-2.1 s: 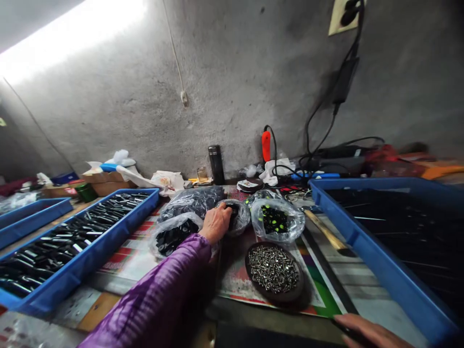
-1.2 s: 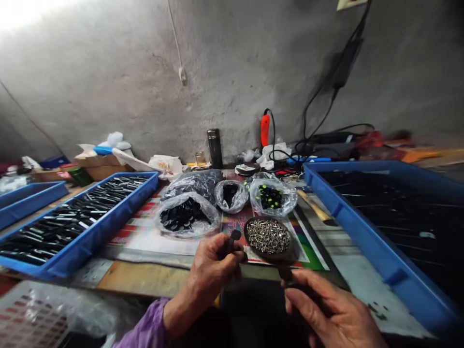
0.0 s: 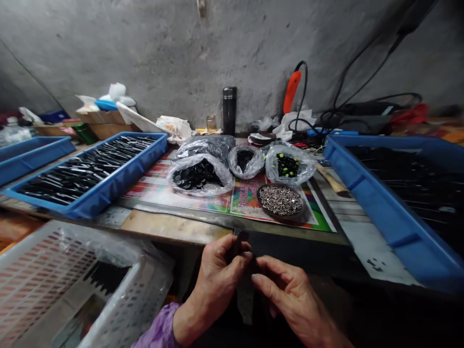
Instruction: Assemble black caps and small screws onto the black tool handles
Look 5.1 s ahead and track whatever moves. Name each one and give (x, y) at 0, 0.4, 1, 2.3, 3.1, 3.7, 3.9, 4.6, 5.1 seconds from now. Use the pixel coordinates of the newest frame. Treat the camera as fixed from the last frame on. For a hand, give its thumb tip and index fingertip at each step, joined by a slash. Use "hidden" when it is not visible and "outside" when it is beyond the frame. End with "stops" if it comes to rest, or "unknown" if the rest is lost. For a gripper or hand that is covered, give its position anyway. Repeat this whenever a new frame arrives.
black tool handle: (260, 270) (258, 275) (258, 277) (254, 280) (258, 284) (257, 285) (257, 284) (256, 285) (233, 263)
small black plastic insert: (240, 240) (237, 241) (244, 262) (253, 266) hidden hidden hidden hidden hidden
left hand: (250, 254)/(251, 255) (251, 256)/(250, 257) (246, 266)/(244, 280) (257, 274)/(258, 285) (259, 284)/(261, 294) (260, 282)/(257, 293) (262, 283)/(258, 291) (260, 286)/(256, 292) (236, 264)/(237, 274)
right hand: (250, 272)/(242, 274) (249, 275)/(242, 279) (251, 279)/(244, 264) (252, 285)/(247, 266) (256, 260)/(255, 275) (255, 275)/(254, 277) (258, 280)/(253, 269) (252, 276)/(259, 285) (233, 254)/(242, 266)

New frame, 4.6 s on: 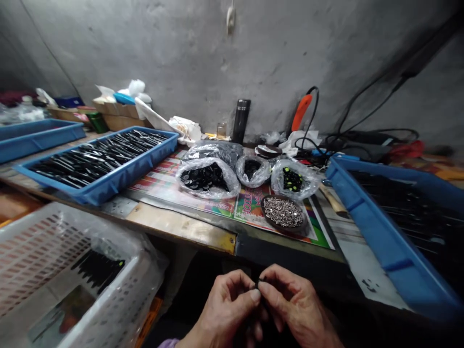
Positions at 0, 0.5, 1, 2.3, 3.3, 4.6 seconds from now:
black tool handle: (257, 289) (238, 265) (211, 256) (220, 268) (251, 291) (251, 295)
black plastic cap: hidden hidden hidden (236, 250) (262, 280) (257, 288)
left hand: (263, 289)/(255, 296) (243, 266)/(240, 277) (213, 252)/(215, 265) (221, 265)/(221, 277) (256, 291)/(251, 302) (255, 300)/(255, 313)
right hand: (254, 279)/(258, 290) (239, 256)/(244, 270) (219, 185)/(218, 186) (238, 242)/(238, 241) (266, 272)/(261, 272) (259, 279)/(256, 283)

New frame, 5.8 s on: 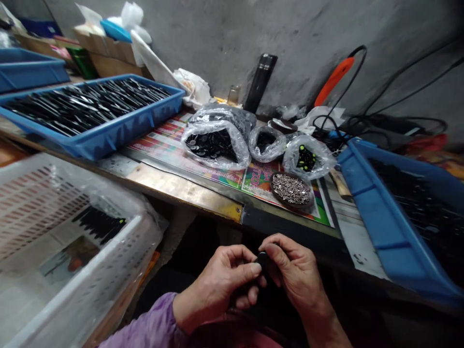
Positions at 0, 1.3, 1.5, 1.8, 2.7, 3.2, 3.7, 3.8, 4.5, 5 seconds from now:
black tool handle: (260, 262) (259, 242) (256, 236) (257, 232) (259, 232) (264, 221) (263, 226) (262, 226) stops
small silver screw: hidden hidden hidden hidden hidden (280, 225) (268, 229) (267, 230) hidden hidden
left hand: (266, 265)/(258, 271) (269, 245)/(252, 250) (266, 237)/(250, 244) (265, 234)/(250, 242) (266, 237)/(253, 243) (278, 227)/(258, 231) (270, 233)/(261, 236) (267, 233)/(262, 235) (278, 235)/(261, 242) (276, 236)/(258, 244)
right hand: (263, 243)/(261, 254) (308, 213)/(302, 207) (308, 206)/(301, 202) (306, 204)/(299, 202) (306, 202)/(302, 204) (289, 226)/(283, 229) (280, 231)/(271, 231) (280, 231)/(271, 231) (262, 228)/(256, 228) (258, 229)/(254, 229)

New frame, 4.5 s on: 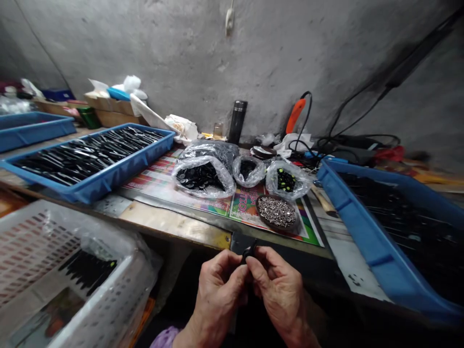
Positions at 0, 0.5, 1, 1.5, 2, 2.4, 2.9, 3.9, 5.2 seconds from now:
black tool handle: (246, 256) (245, 258) (245, 261) (245, 262) (254, 275) (251, 269) (245, 271) (247, 274) (244, 277)
left hand: (257, 263)/(247, 272) (256, 264)/(245, 275) (256, 267)/(247, 279) (254, 267)/(244, 279) (258, 276)/(250, 287) (258, 271)/(249, 282) (256, 273)/(246, 284) (256, 277)/(246, 288) (252, 278)/(243, 288)
right hand: (246, 256)/(243, 257) (243, 258)/(241, 258) (244, 261)/(244, 264) (243, 259)/(243, 263) (257, 250)/(253, 267) (253, 246)/(250, 264) (244, 262)/(246, 262) (247, 263)/(247, 264) (242, 267)/(244, 269)

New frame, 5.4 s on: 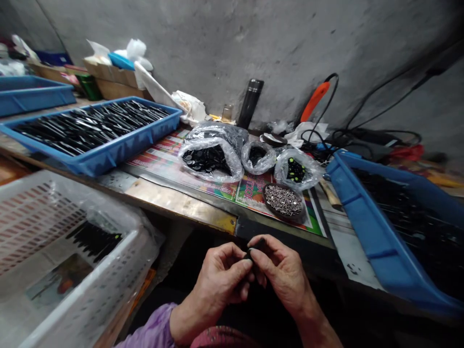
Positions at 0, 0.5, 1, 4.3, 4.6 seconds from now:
black tool handle: (249, 256) (251, 259) (254, 262) (255, 241) (255, 246)
small silver screw: hidden (253, 255) (255, 258) (253, 241) (254, 245)
small green-topped cap: hidden hidden hidden (306, 198) (300, 217)
left hand: (259, 258)/(247, 267) (259, 262)/(250, 272) (262, 264)/(250, 273) (260, 246)/(250, 250) (260, 250)/(251, 253)
right hand: (249, 249)/(248, 249) (253, 247)/(250, 252) (257, 243)/(252, 256) (306, 194)/(306, 196) (301, 218)/(299, 212)

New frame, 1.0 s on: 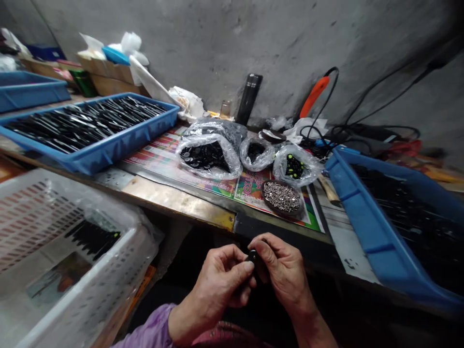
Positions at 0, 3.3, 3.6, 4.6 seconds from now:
black tool handle: (252, 258) (252, 238) (253, 242) (254, 248)
small silver screw: (252, 254) (251, 238) (252, 241) hidden
small green-topped cap: hidden (304, 194) (298, 213) (262, 256)
left hand: (260, 260)/(248, 269) (258, 242)/(248, 246) (257, 246)/(249, 250) (256, 251)/(250, 253)
right hand: (254, 240)/(250, 252) (304, 190)/(304, 192) (298, 214)/(297, 208) (263, 255)/(261, 259)

